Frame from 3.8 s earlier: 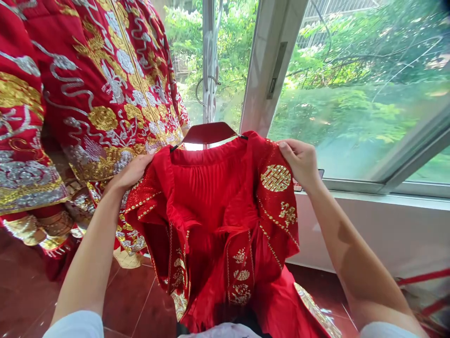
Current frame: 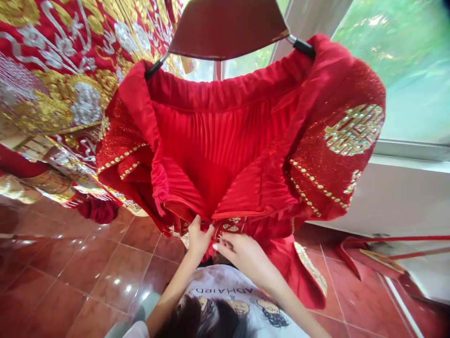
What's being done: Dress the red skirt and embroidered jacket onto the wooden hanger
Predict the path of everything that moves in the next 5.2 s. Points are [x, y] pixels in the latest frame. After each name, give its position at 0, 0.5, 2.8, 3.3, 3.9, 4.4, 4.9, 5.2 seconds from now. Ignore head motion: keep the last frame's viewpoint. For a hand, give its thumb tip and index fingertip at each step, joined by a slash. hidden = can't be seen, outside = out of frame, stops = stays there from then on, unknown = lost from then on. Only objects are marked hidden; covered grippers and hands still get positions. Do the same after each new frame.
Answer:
red embroidered pleated skirt: [232, 174] [233, 178] [236, 185] [237, 183] [228, 188] stops
left hand: [211, 223]/[210, 221] [211, 232]/[211, 234] unknown
right hand: [219, 243]/[226, 250] [216, 236]/[212, 234] [212, 203]/[206, 213] [212, 197]/[200, 213] [222, 195]/[209, 197] [216, 190]/[219, 184] [224, 193]/[223, 188] [212, 203]/[218, 199]

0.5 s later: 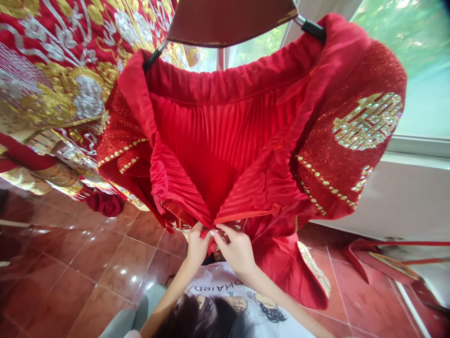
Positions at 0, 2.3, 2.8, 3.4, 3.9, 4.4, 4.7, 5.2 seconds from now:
red embroidered pleated skirt: [236, 174] [237, 181] [235, 178] [229, 184] stops
right hand: [216, 232]/[213, 229] [211, 198]/[206, 208] [210, 191]/[197, 207] [221, 190]/[209, 191] [216, 185]/[219, 179] [225, 188]/[223, 183] [212, 198]/[218, 194] [210, 192]/[227, 188]

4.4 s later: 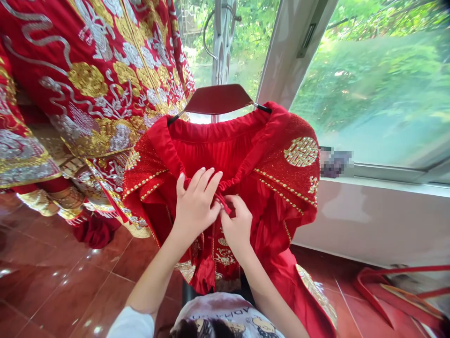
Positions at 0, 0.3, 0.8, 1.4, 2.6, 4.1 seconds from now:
left hand: [213, 199]/[218, 179] [202, 198]/[214, 193] [195, 206]/[214, 178] [205, 213]/[210, 215] [204, 204]/[208, 205] [210, 210]/[210, 205]
right hand: [223, 205]/[221, 201] [212, 214]/[217, 210] [211, 208]/[225, 205] [213, 215]/[232, 211] [209, 202]/[215, 192] [215, 215]/[216, 213]

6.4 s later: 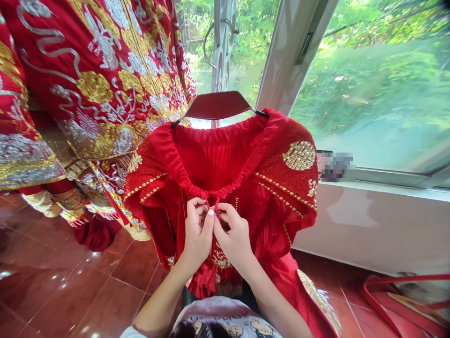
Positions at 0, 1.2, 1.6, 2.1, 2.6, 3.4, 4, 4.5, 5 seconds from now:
red embroidered pleated skirt: [225, 205] [220, 223] [217, 215] [221, 219] [223, 225] [225, 224] [225, 223] stops
left hand: [210, 209]/[205, 203] [119, 156]/[96, 164] [114, 146]/[106, 148] [212, 173]/[208, 165] [204, 165]/[208, 158] [179, 158]/[178, 155] [198, 143]/[184, 143] [216, 158]/[197, 151] [212, 154]/[200, 148]
right hand: [212, 216]/[211, 212] [303, 154]/[297, 153] [282, 141]/[278, 138] [229, 154]/[226, 144] [219, 152]/[217, 146] [253, 139]/[245, 113] [228, 157]/[224, 114] [212, 147]/[192, 126] [217, 140]/[220, 139]

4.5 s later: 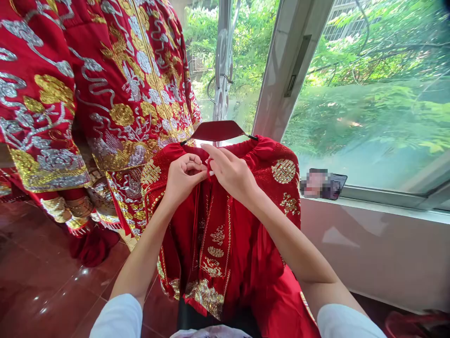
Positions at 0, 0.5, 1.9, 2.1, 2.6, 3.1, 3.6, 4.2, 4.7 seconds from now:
left hand: [217, 173]/[201, 166] [213, 169]/[204, 163] [218, 170]/[218, 172] [214, 162]/[218, 167] [215, 167]/[213, 177] [213, 163]/[206, 181] [216, 165]/[215, 173] [212, 162]/[212, 172] [206, 160]/[201, 175]
right hand: [214, 164]/[198, 146] [218, 158]/[220, 157] [216, 158]/[215, 162] [220, 152]/[224, 154] [216, 152]/[215, 153] [212, 151]/[210, 154] [212, 162]/[209, 170] [219, 157]/[213, 160] [226, 153]/[224, 163]

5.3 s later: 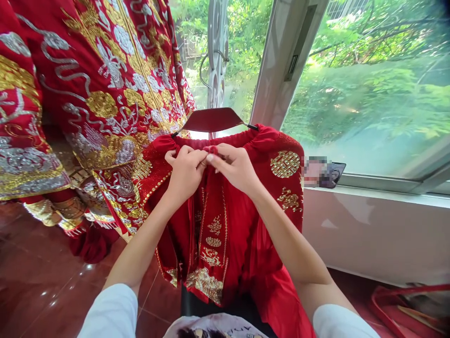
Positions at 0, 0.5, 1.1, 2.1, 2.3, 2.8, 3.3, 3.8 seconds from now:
red embroidered pleated skirt: [223, 216] [222, 220] [222, 227] [221, 225] [221, 226] [217, 228] [219, 226] [219, 224]
left hand: [207, 153]/[205, 167] [205, 166]/[208, 164] [199, 153]/[205, 157] [191, 161]/[191, 164] [198, 159]/[198, 158] [192, 161]/[182, 158] [193, 165]/[175, 166] [195, 162]/[181, 160]
right hand: [203, 160]/[206, 164] [206, 171]/[205, 178] [209, 166]/[202, 171] [220, 170]/[217, 174] [215, 166]/[217, 166] [229, 160]/[229, 150] [217, 165]/[226, 161] [218, 172]/[214, 168]

